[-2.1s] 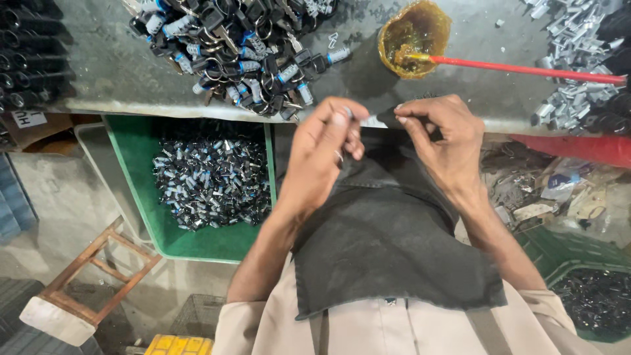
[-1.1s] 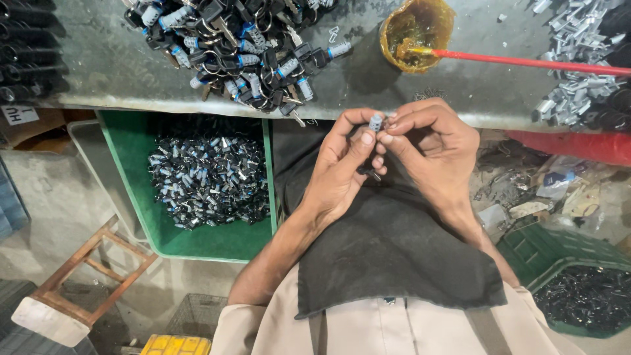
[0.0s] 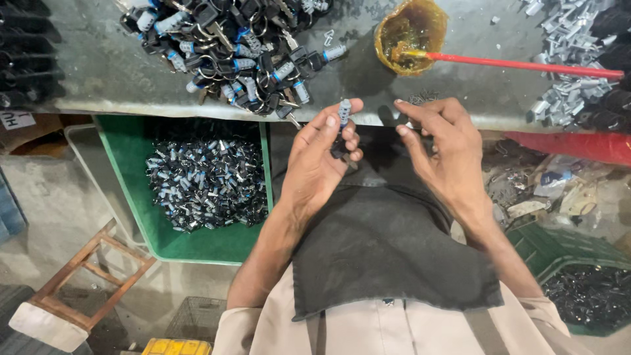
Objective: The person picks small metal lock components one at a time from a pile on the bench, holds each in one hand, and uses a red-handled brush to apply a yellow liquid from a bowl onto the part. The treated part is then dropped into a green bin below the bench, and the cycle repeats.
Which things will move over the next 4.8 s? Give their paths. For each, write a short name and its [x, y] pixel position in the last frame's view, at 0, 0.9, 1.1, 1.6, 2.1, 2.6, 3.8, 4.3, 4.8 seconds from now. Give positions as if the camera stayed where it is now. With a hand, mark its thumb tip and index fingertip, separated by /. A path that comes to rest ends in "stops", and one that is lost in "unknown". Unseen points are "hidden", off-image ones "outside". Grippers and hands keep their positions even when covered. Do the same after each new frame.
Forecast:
grey lock cylinder with black keys: [344, 118] [347, 121] [338, 118] [372, 130] [373, 127] [376, 133] [375, 96] [383, 81] [360, 87]
left hand: [332, 118]/[355, 105] [337, 124]/[352, 113] [329, 121]/[346, 108] [366, 134]/[374, 118] [368, 136]/[374, 118] [370, 139]/[380, 125] [361, 101]/[374, 91] [362, 86]/[383, 77] [341, 94]/[354, 87]
right hand: [408, 130]/[406, 105] [397, 129]/[399, 99] [393, 130]/[384, 108] [397, 134]/[406, 124] [386, 135]/[397, 128] [388, 139]/[399, 132] [489, 73]/[504, 60] [520, 62]/[520, 57] [507, 57]/[506, 57]

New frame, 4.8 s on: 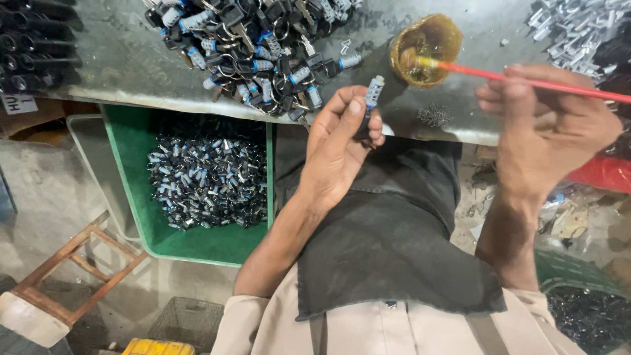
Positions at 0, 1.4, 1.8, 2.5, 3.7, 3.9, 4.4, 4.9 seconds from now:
red-handled brush: [525, 81] [509, 82] stops
grey lock cylinder with black keys: [345, 63] [329, 127] [371, 148] [385, 167] hidden hidden hidden hidden
grey lock cylinder with black keys: [298, 76] [298, 76] [298, 76] [298, 76] [298, 76] [298, 76] [288, 49] [373, 147]
left hand: [355, 103]/[367, 97] [327, 135]/[333, 124] [367, 160]/[375, 143] [373, 169]/[390, 158] [253, 185]/[257, 170] [291, 134]/[306, 104] [284, 56]/[309, 48] [391, 149]/[395, 152]
right hand: [517, 79]/[515, 79] [396, 149]/[397, 141] [383, 155]/[392, 148] [397, 176]/[417, 129] [425, 142]/[428, 117] [411, 143]/[413, 117] [407, 138]/[399, 124] [406, 159]/[416, 152]

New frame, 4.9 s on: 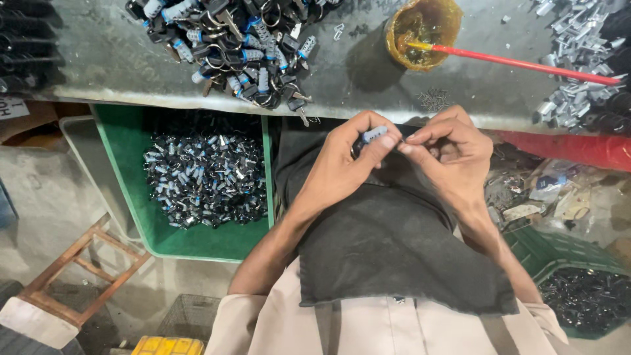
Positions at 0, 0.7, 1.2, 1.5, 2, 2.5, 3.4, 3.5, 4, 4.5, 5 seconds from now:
red-handled brush: [513, 62] [513, 62] [513, 62] [513, 62] [513, 62] [549, 75] [526, 68] stops
grey lock cylinder with black keys: [372, 136] [371, 105] [376, 128] [383, 135] [395, 152] [380, 65] hidden hidden hidden hidden hidden
grey lock cylinder with black keys: [305, 50] [305, 50] [305, 50] [305, 50] [305, 50] [305, 50] [305, 50] [305, 50] [324, 73] [353, 133] [374, 138]
left hand: [390, 137]/[394, 140] [374, 106]/[378, 106] [376, 140]/[380, 117] [380, 146]/[372, 131] [388, 157]/[383, 148] [373, 85]/[368, 69] [261, 153]/[253, 139] [291, 121]/[283, 110] [333, 78]/[319, 68] [346, 126]/[368, 128] [364, 138]/[378, 132]
right hand: [406, 148]/[416, 139] [405, 124]/[414, 121] [390, 136]/[401, 130] [394, 142]/[408, 139] [418, 140]/[435, 102] [549, 76]/[547, 68] [355, 120]/[387, 51] [351, 115]/[389, 48] [374, 130]/[368, 99] [391, 145]/[403, 137] [384, 147]/[396, 138]

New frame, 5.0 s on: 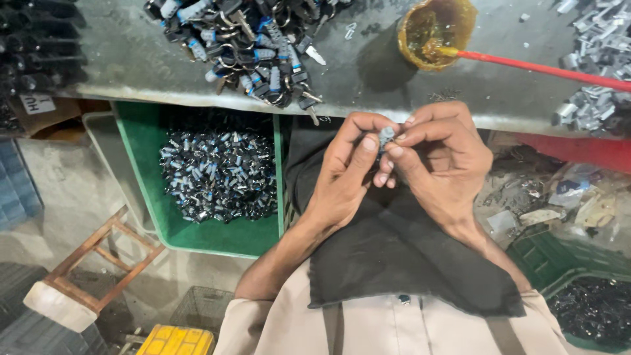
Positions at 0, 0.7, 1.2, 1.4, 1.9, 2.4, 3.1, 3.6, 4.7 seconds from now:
red-handled brush: [544, 69] [544, 69] [563, 75] [566, 70] [520, 78] stops
grey lock cylinder with black keys: [385, 139] [391, 141] [400, 68] [404, 74] hidden hidden hidden hidden hidden
left hand: [374, 139]/[389, 133] [380, 153]/[395, 130] [381, 79]/[399, 73] [380, 87]/[400, 79] [275, 160]/[278, 153] [357, 128]/[358, 116] [398, 107]/[391, 108] [302, 67]/[303, 53] [375, 142]/[387, 125]
right hand: [395, 148]/[407, 139] [456, 114]/[487, 77] [593, 78]/[590, 75] [576, 67]/[578, 62] [414, 130]/[414, 103] [421, 141]/[422, 129] [407, 122]/[413, 113] [434, 124]/[443, 125] [395, 148]/[406, 140]

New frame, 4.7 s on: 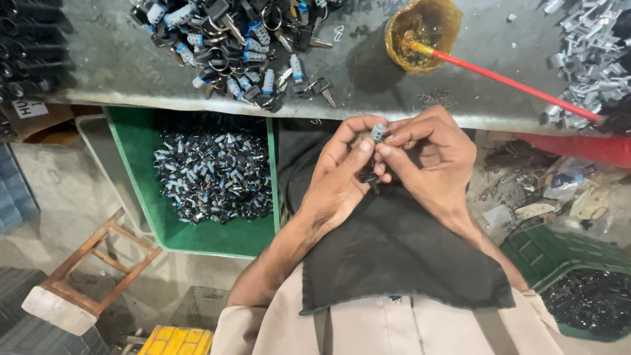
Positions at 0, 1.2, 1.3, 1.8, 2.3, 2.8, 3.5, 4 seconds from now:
grey lock cylinder with black keys: [376, 136] [328, 117] [317, 117] [320, 124] [374, 142] [369, 124] [378, 128] [380, 134]
left hand: [365, 144]/[377, 126] [330, 122]/[330, 112] [318, 121]/[320, 110] [317, 127]/[336, 125] [402, 153]/[404, 147] [378, 131]/[373, 127] [372, 138]/[383, 123] [375, 138]/[390, 126]
right hand: [386, 149]/[396, 141] [413, 129]/[409, 109] [414, 127]/[411, 104] [411, 139]/[414, 111] [414, 153]/[426, 149] [392, 139]/[397, 130] [387, 137]/[401, 132] [394, 144]/[405, 144]

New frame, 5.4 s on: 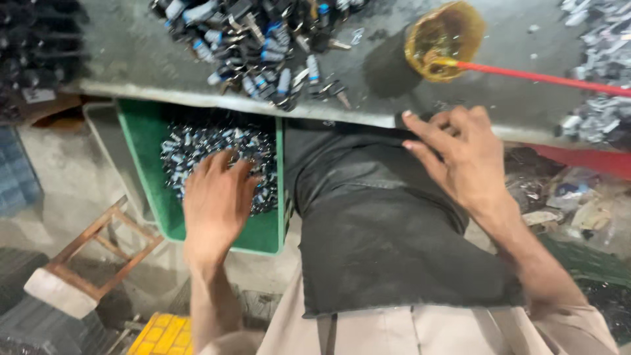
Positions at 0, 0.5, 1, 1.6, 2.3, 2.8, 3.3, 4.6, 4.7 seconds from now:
red-handled brush: [538, 77] [538, 77] [538, 77] [538, 77] [538, 77] [543, 77] [552, 92] [536, 77] [536, 77]
grey lock cylinder with black keys: [314, 71] [317, 84] [379, 141] [381, 147] [383, 148] [396, 118] [402, 81] hidden hidden
grey lock cylinder with black keys: hidden hidden hidden hidden hidden hidden hidden [337, 79] [329, 95]
left hand: [259, 178]/[253, 165] [331, 95]/[318, 85] [370, 142]/[398, 127] [375, 143]/[392, 145] [375, 153]/[388, 140] [381, 125]/[387, 112] [381, 86]/[400, 82] [346, 88]/[334, 76] [337, 106]/[337, 94]
right hand: [410, 149]/[408, 121] [429, 138]/[436, 131] [400, 150]/[409, 145] [399, 152]/[413, 148] [393, 158]/[403, 150] [501, 100]/[540, 77] [577, 101]/[574, 94] [438, 133]/[445, 136] [433, 134]/[441, 133]

